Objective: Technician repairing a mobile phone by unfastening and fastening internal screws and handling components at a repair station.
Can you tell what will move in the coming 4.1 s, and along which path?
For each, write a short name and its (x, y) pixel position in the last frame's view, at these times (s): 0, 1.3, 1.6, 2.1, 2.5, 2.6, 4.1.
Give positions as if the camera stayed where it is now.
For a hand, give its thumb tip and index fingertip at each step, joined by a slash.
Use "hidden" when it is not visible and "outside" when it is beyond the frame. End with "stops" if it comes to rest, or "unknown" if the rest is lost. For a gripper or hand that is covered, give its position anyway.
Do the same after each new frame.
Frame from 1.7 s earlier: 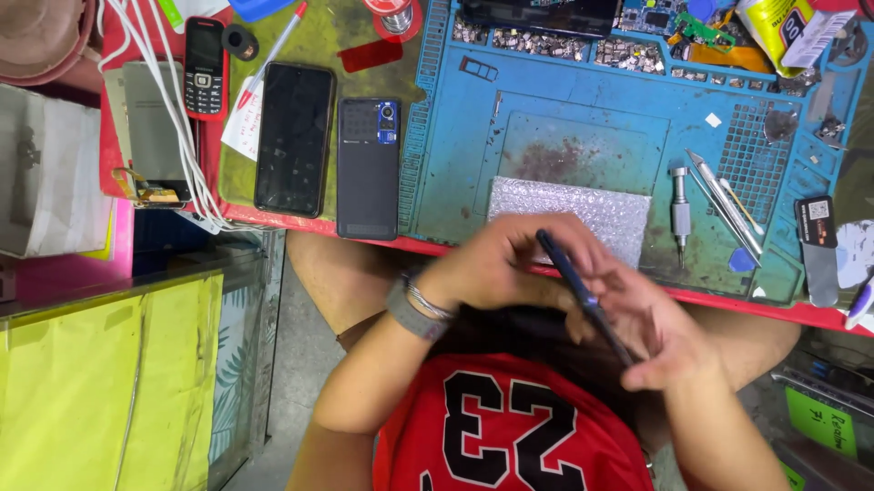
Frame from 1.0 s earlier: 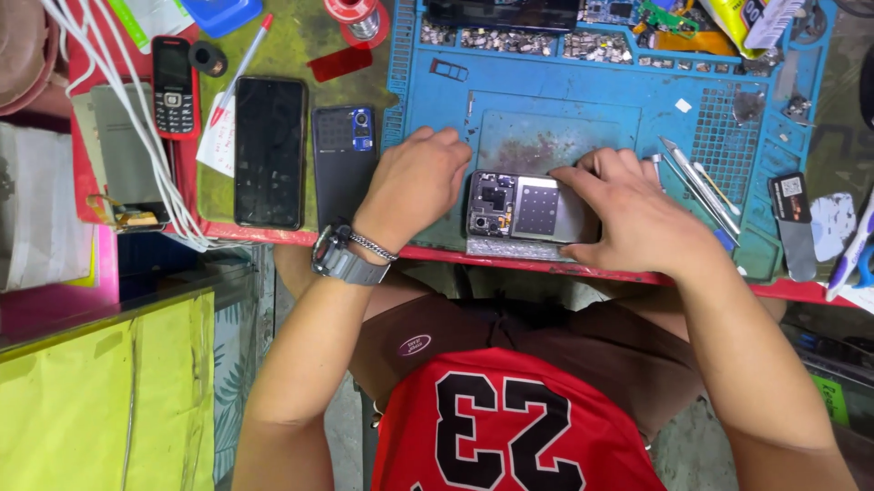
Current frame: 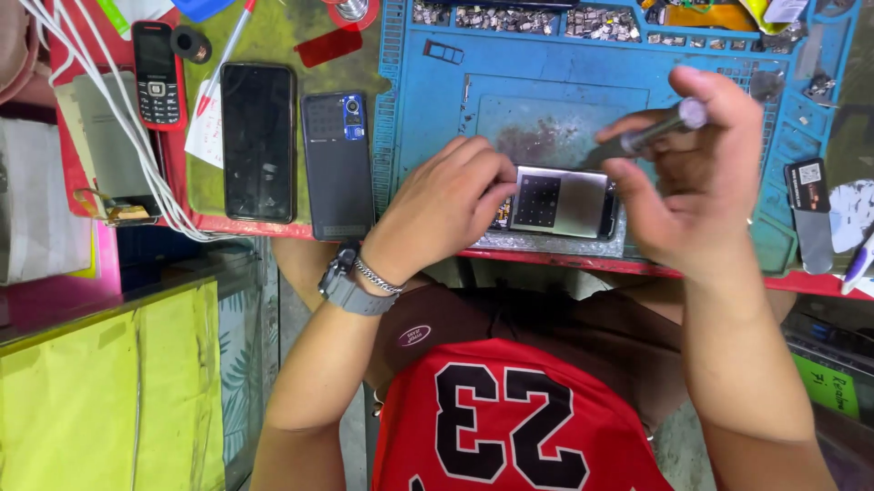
silver precision screwdriver: (639, 138) (581, 159) (678, 158) (669, 163) (666, 164) (669, 160) (667, 155)
left hand: (512, 191)/(502, 186) (523, 187)/(522, 170) (476, 216)/(505, 194) (487, 205)/(500, 206) (503, 219)/(489, 227) (481, 219)/(485, 228) (456, 83)/(452, 107)
right hand: (614, 158)/(681, 81) (576, 177)/(636, 117) (671, 168)/(753, 129) (660, 174)/(737, 135) (661, 174)/(738, 134) (662, 170)/(734, 128) (654, 166)/(725, 120)

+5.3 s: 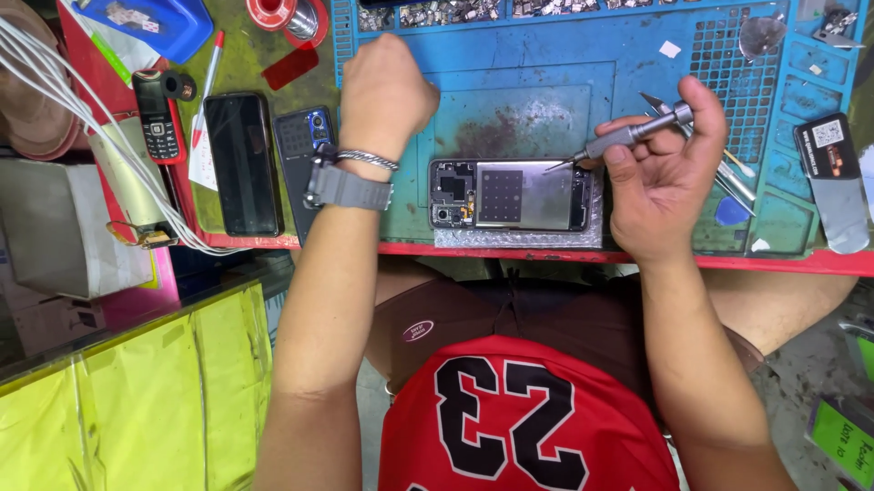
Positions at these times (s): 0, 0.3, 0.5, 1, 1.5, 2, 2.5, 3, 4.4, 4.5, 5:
opened smartphone with exposed internals: (511, 195) (511, 195) (511, 195) (511, 195) (508, 198) (508, 198) (509, 199) (503, 198) (491, 195) (493, 194) (480, 196)
silver precision screwdriver: (621, 139) (621, 140) (621, 140) (620, 142) (619, 143) (620, 143) (620, 143) (619, 144) (464, 199) (448, 200) (441, 200)
small silver metal bracket: (412, 95) (410, 96) (400, 97) (423, 165) hidden hidden hidden (461, 207) hidden hidden hidden
left hand: (400, 94)/(403, 88) (407, 99)/(403, 105) (399, 111)/(386, 113) (424, 171)/(417, 158) (455, 198)/(460, 201) (455, 204)/(458, 210) (459, 204)/(460, 205) (446, 214)/(454, 197) (438, 228)/(450, 211) (448, 232)/(449, 218) (445, 235)/(451, 211)
right hand: (615, 145)/(685, 89) (616, 149)/(686, 90) (614, 150)/(688, 92) (618, 151)/(698, 90) (620, 148)/(693, 89) (616, 146)/(692, 89) (613, 149)/(690, 91) (615, 150)/(690, 94) (483, 211)/(473, 191) (475, 211)/(447, 197) (472, 193)/(439, 201)

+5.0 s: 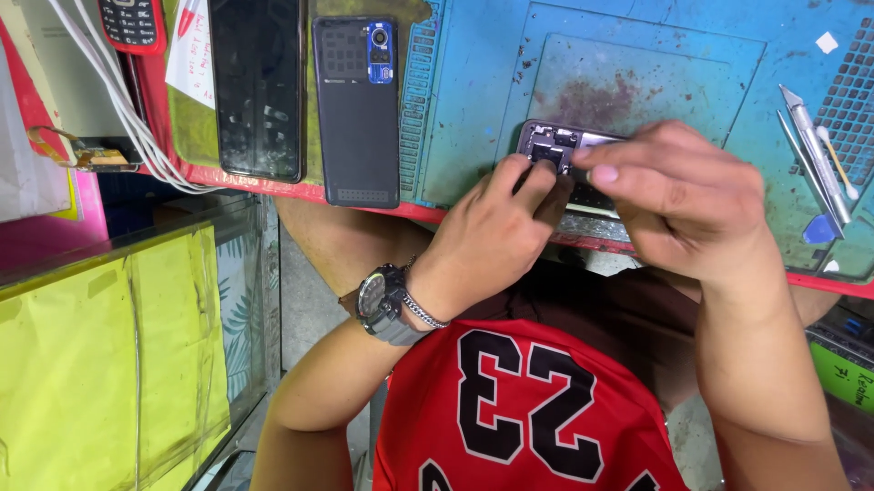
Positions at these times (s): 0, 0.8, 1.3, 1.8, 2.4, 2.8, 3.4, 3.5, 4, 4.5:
silver precision screwdriver: (582, 172) (598, 168) (664, 151) (667, 190) (635, 208) (607, 205) (584, 206) (580, 206) (580, 212) (573, 221)
left hand: (541, 211)/(557, 183) (544, 215)/(540, 205) (509, 93)/(503, 111) (552, 167)/(562, 168) (565, 194)/(563, 190) (552, 219)/(549, 199) (543, 231)/(546, 202) (545, 225)/(557, 195) (356, 122)/(320, 90) (320, 100)/(222, 42)
right hand: (618, 169)/(593, 175) (595, 179)/(618, 155) (650, 169)/(751, 117) (641, 204)/(774, 177) (623, 215)/(702, 205) (612, 214)/(631, 195) (585, 210)/(584, 198) (595, 220)/(596, 208) (604, 228)/(595, 219) (588, 239)/(587, 233)

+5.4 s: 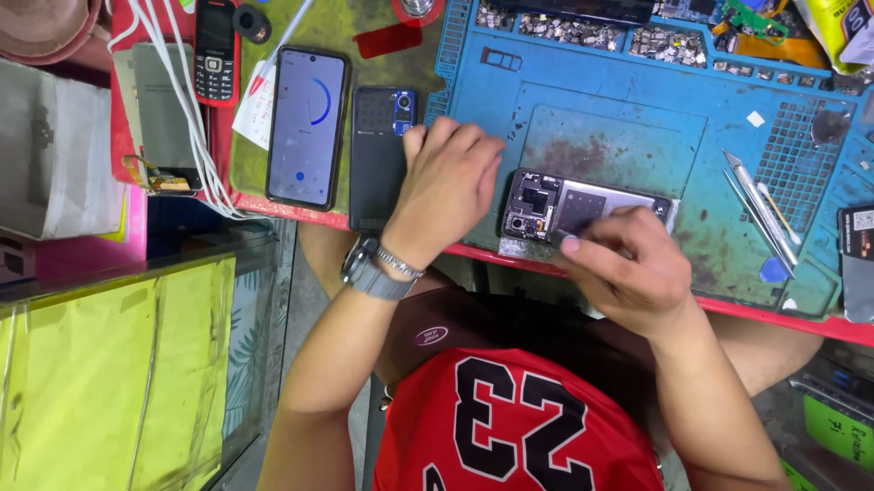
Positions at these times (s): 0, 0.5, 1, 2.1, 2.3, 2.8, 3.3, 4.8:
silver precision screwdriver: (560, 240) (563, 240) (640, 191) (589, 171) (589, 172) (582, 177) stops
left hand: (495, 162)/(500, 152) (520, 96)/(514, 102) (553, 169)/(544, 169) (523, 195)/(543, 191) (520, 198)/(544, 194) (510, 125)/(514, 116) (516, 106)/(512, 101) (531, 223)/(550, 215)
right hand: (564, 252)/(556, 249) (567, 251)/(564, 241) (637, 205)/(711, 173) (582, 176)/(595, 145) (579, 178)/(589, 145) (596, 178)/(580, 164) (567, 180)/(582, 156) (569, 174)/(584, 149)

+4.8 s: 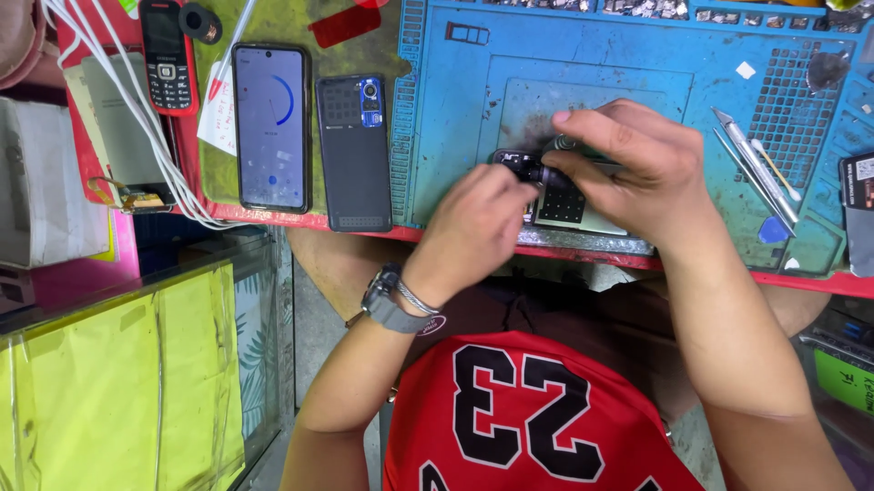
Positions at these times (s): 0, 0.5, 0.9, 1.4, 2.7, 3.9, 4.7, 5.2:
opened smartphone with exposed internals: (569, 195) (565, 197) (561, 200) (560, 200) (552, 205) (569, 202) stops
silver precision screwdriver: (559, 146) (542, 153) (519, 145) (517, 140) (504, 150) (509, 192) (488, 223) (489, 241)
left hand: (515, 204)/(535, 195) (501, 169)/(519, 143) (494, 162)/(512, 138) (480, 172)/(505, 148) (473, 113)/(477, 114) (477, 206)/(495, 176) (488, 234)/(498, 210) (474, 156)/(480, 143)
right hand: (548, 149)/(560, 122) (534, 163)/(558, 127) (520, 149)/(517, 121) (516, 144)/(512, 114) (512, 151)/(494, 134) (516, 198)/(515, 174) (497, 222)/(481, 222) (497, 257)/(473, 256)

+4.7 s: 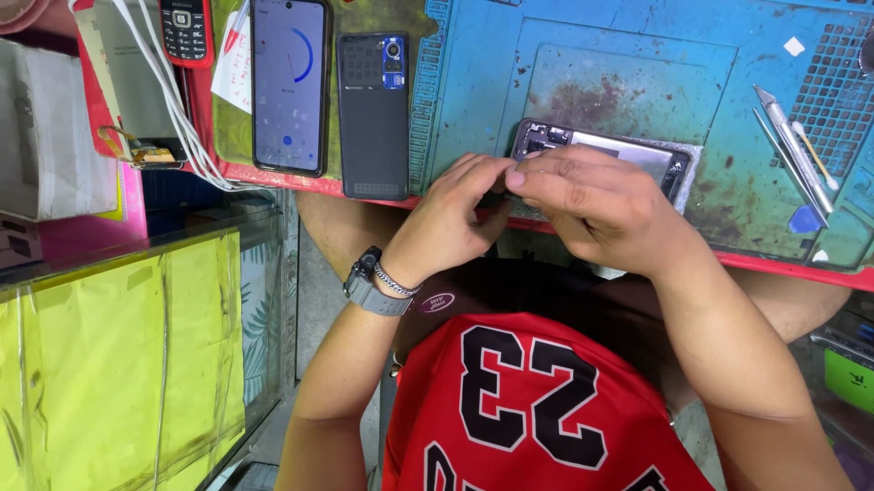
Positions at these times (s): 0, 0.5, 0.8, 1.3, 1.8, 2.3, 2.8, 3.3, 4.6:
silver precision screwdriver: (513, 188) (513, 208) (517, 201) (517, 193) (509, 187) (502, 182) (545, 182) (552, 185) (567, 209)
left hand: (507, 205)/(521, 179) (499, 122)/(506, 109) (514, 50)/(506, 59) (504, 43)/(511, 40) (496, 94)/(495, 95) (491, 191)/(502, 185) (511, 196)/(521, 175) (540, 215)/(552, 184) (513, 89)/(516, 76)
right hand: (522, 189)/(507, 187) (520, 225)/(496, 222) (521, 221)/(491, 213) (524, 208)/(486, 207) (530, 203)/(495, 201) (531, 195)/(508, 186) (542, 193)/(549, 168) (552, 204)/(550, 194) (556, 233)/(554, 220)

